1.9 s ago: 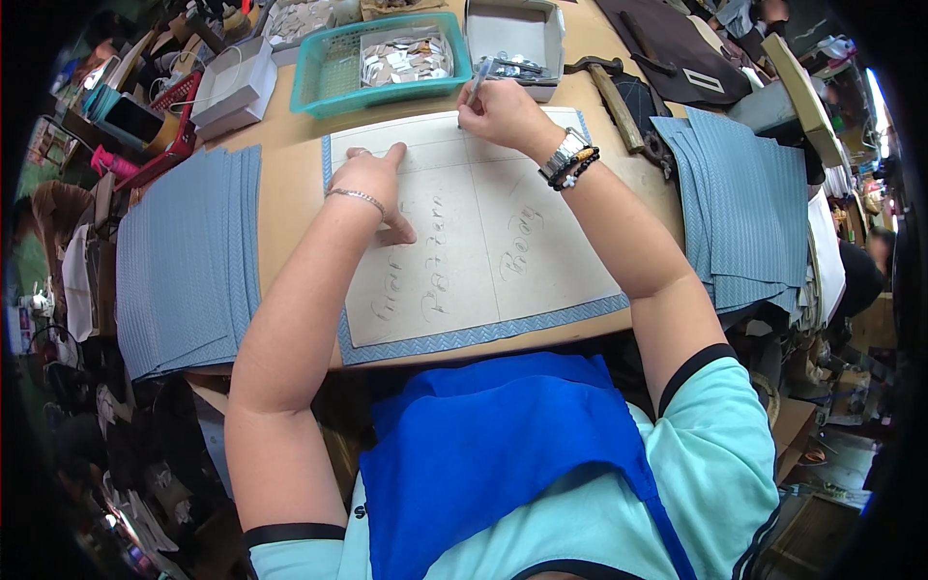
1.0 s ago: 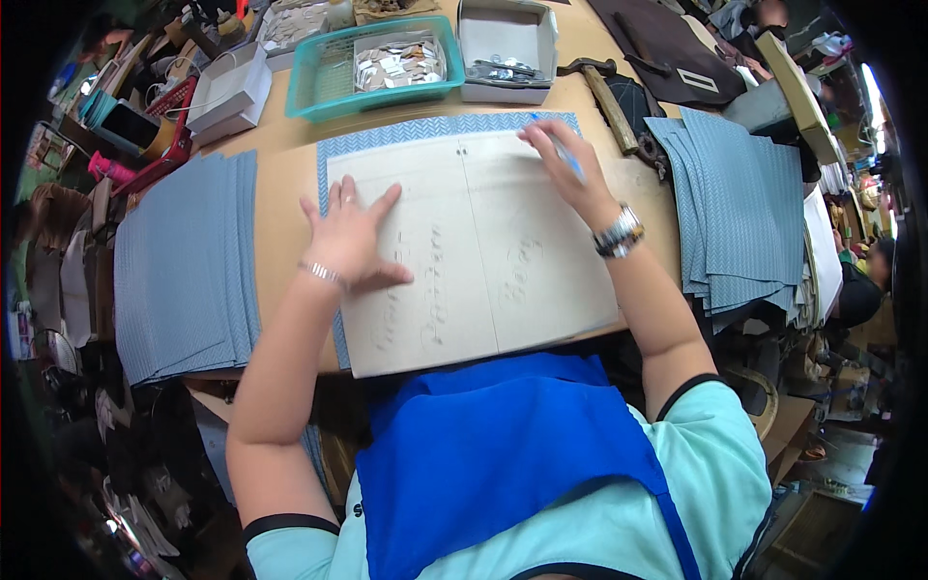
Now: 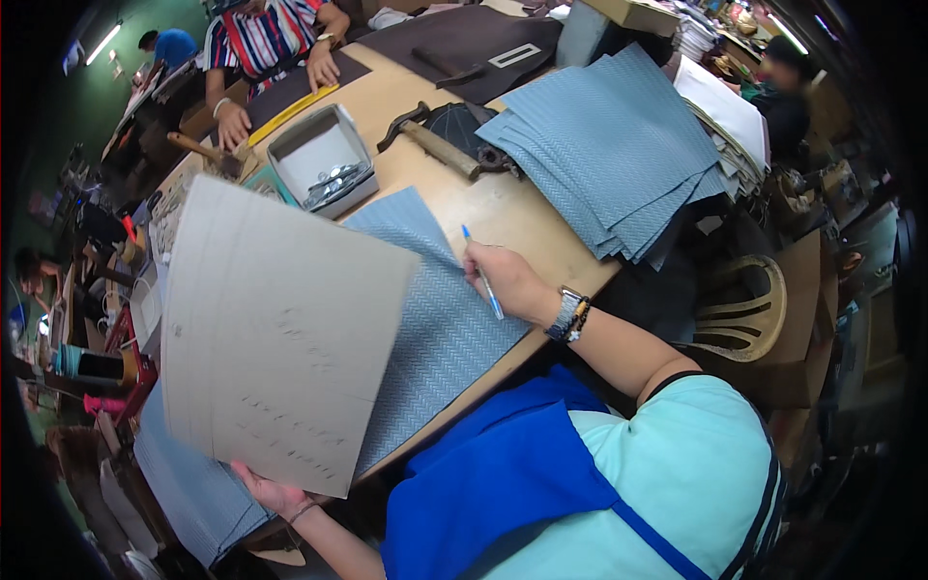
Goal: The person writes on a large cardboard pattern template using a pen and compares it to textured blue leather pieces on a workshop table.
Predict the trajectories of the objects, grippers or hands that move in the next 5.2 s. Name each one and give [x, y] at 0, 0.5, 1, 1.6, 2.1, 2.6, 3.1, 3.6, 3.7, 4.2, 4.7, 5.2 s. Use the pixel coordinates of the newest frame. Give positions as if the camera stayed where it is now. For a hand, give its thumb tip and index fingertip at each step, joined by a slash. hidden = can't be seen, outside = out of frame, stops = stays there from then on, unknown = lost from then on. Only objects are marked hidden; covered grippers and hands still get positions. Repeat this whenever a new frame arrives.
cardboard pattern template: [283, 333] [307, 331] [344, 323] [424, 120] [462, 127] [401, 313] [380, 328] [375, 332] [374, 336] [381, 327] [383, 328] [371, 334]
blue ballpoint pen: [483, 273] [672, 108] [586, 200] [637, 165] [659, 164] [540, 241] [514, 256] [504, 233] [477, 232] [448, 219] [453, 218] [454, 214]
textured blue leather sheet: [435, 319] [596, 132] [599, 140] stops
textured blue leather sheet: [181, 486] [181, 486] [181, 486] [190, 476] [346, 362] [294, 408] [443, 409] stops
left hand: [233, 459]/[238, 429] [244, 459]/[250, 425] [258, 435]/[264, 404] [256, 455]/[228, 448] [331, 401]/[281, 370] [299, 374]/[265, 359] [303, 369]/[268, 356] [299, 371]/[268, 356] [298, 373]/[268, 357] [292, 377]/[263, 361] unknown
right hand: [474, 272]/[478, 263] [647, 95]/[663, 78] [542, 177]/[523, 164] [599, 130]/[577, 119] [623, 118]/[600, 107] [497, 237]/[490, 215] [482, 260]/[480, 228] [472, 246]/[473, 220] [453, 236]/[450, 211] [429, 238]/[427, 211] stops

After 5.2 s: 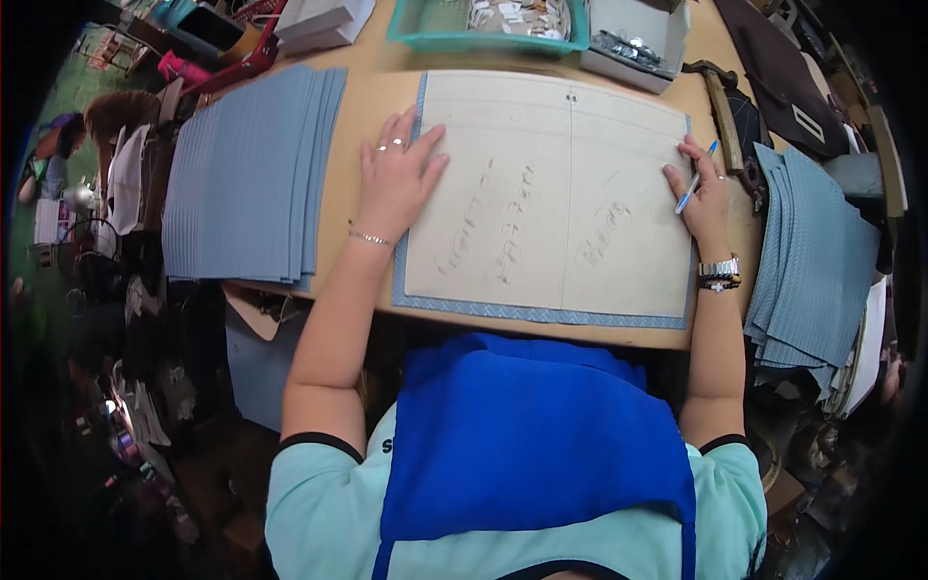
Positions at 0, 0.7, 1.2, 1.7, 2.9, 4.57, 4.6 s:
blue ballpoint pen: [696, 177] [693, 175] [696, 175] [692, 175] [504, 289] [702, 325] [694, 326]
left hand: [443, 163]/[425, 126] [456, 192]/[445, 116] [460, 191]/[446, 117] [456, 194]/[445, 117] [466, 214]/[481, 108] [447, 216]/[470, 107] [449, 216]/[472, 107]
right hand: [666, 169]/[679, 148] [661, 167]/[678, 147] [661, 169]/[677, 151] [660, 170]/[678, 152] [479, 294]/[469, 286] [688, 318]/[689, 317] [678, 318]/[679, 316]

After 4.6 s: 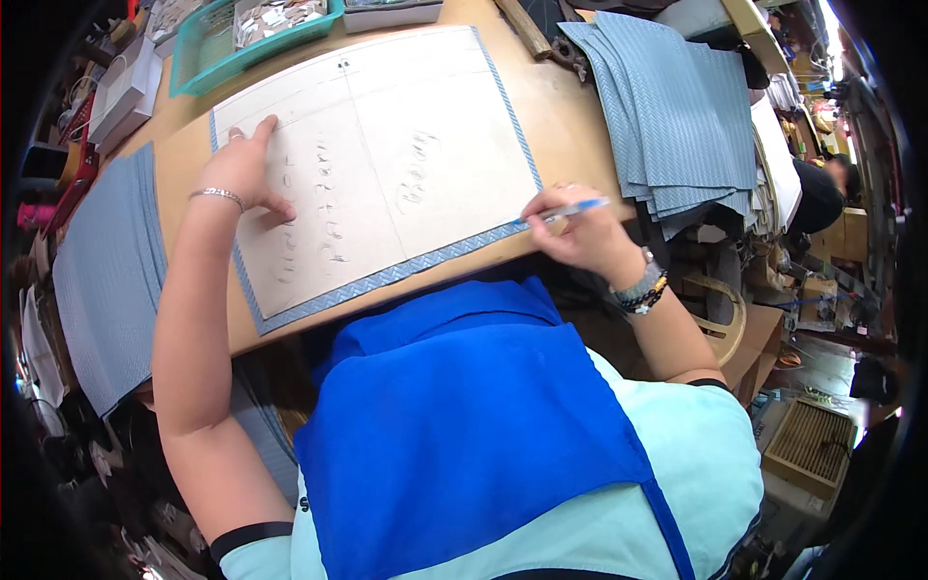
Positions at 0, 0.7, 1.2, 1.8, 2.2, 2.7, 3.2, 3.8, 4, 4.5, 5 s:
cardboard pattern template: [380, 171] [380, 171] [380, 171] [380, 171] [380, 171] [398, 194] [398, 194] [394, 182] [404, 179] [178, 139] [171, 154]
blue ballpoint pen: [561, 212] [372, 23] [358, 21] [369, 19] [390, 16] [393, 41] [390, 45] [508, 108] [530, 138] [511, 131] [728, 122]
textured blue leather sheet: [406, 268] [406, 268] [406, 268] [406, 268] [406, 268] [406, 268] [406, 268] [406, 268] [406, 268] [426, 161] [731, 112]
left hand: [282, 225]/[269, 117] [294, 225]/[274, 120] [295, 225]/[275, 120] [295, 225]/[274, 120] [300, 230]/[279, 126] [350, 254]/[306, 182] [348, 249]/[306, 182] [317, 227]/[263, 178] [299, 211]/[260, 164] [84, 325]/[87, 286] [86, 347]/[88, 308]
right hand: [540, 212]/[540, 210] [352, 43]/[356, 43] [344, 45]/[351, 45] [353, 43]/[360, 44] [365, 29]/[368, 32] [365, 48]/[368, 50] [362, 54]/[366, 57] [481, 108]/[491, 83] [507, 139]/[520, 113] [503, 134]/[508, 124] [720, 106]/[740, 108]

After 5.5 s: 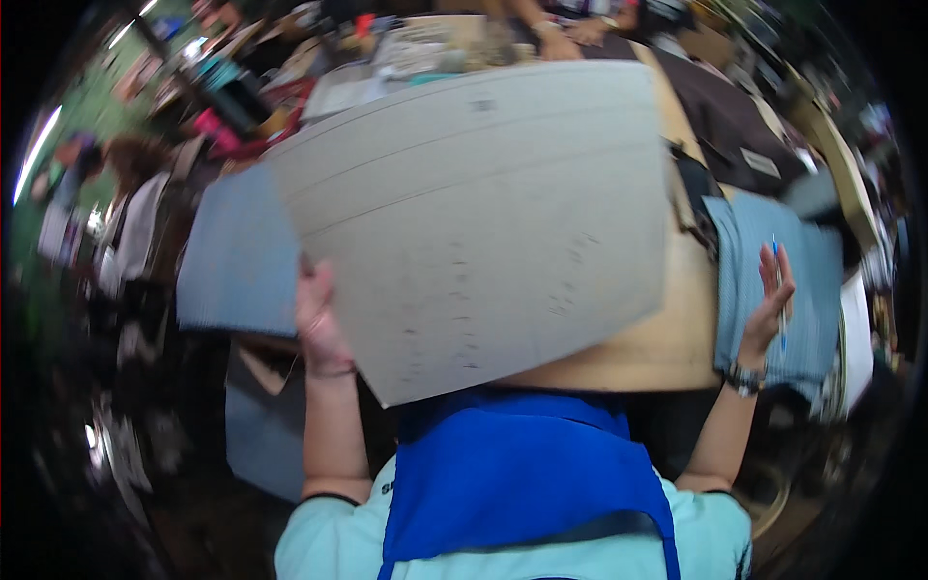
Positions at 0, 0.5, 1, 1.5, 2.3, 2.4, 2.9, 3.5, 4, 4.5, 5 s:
cardboard pattern template: [478, 225] [562, 218] [714, 160] [668, 204] [527, 270] [529, 271] [528, 270] [526, 268] [521, 269] [526, 273] [523, 277]
blue ballpoint pen: [780, 297] [746, 313] [769, 326] [788, 339] [662, 290] [657, 273] [639, 246] [645, 248] [647, 247] [639, 240] [652, 254]
textured blue leather sheet: [235, 254] [235, 254] [434, 285] [514, 294] [518, 368] stops
left hand: [322, 271]/[319, 233] [336, 245]/[325, 226] [414, 287]/[408, 246] [462, 274]/[445, 220] [437, 242]/[414, 200] [434, 241]/[411, 199] [426, 239]/[407, 199] [434, 239]/[410, 199] [436, 240]/[413, 201] [438, 264]/[437, 204] [452, 284]/[456, 205]
right hand: [785, 273]/[779, 245] [719, 273]/[706, 255] [807, 271]/[800, 247] [778, 283]/[765, 264] [641, 268]/[651, 252] [635, 251]/[645, 236] [615, 236]/[628, 215] [621, 235]/[632, 213] [621, 234]/[632, 211] [613, 231]/[629, 210] [623, 229]/[623, 209]

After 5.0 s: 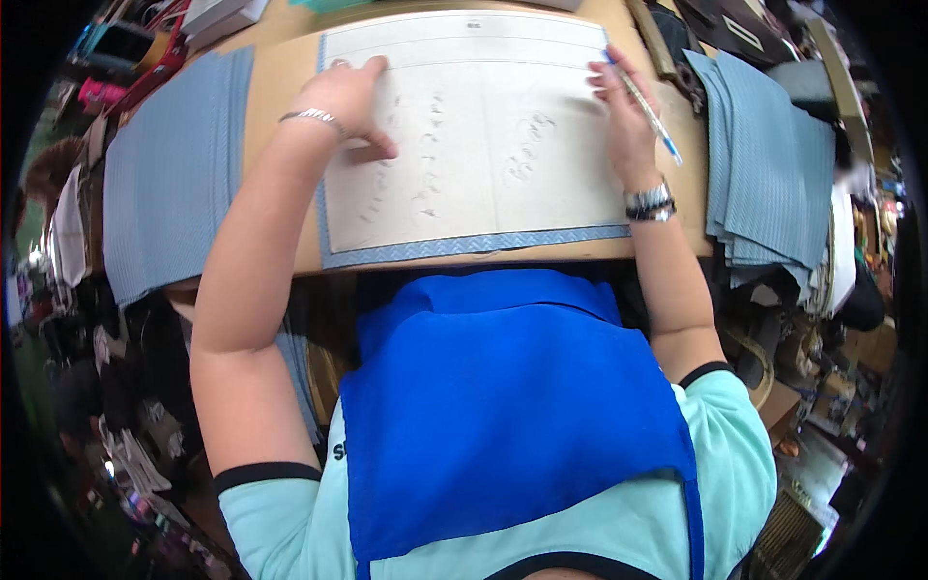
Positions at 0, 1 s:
blue ballpoint pen: [642, 104] [400, 249]
right hand: [603, 72]/[600, 51] [369, 264]/[360, 255]

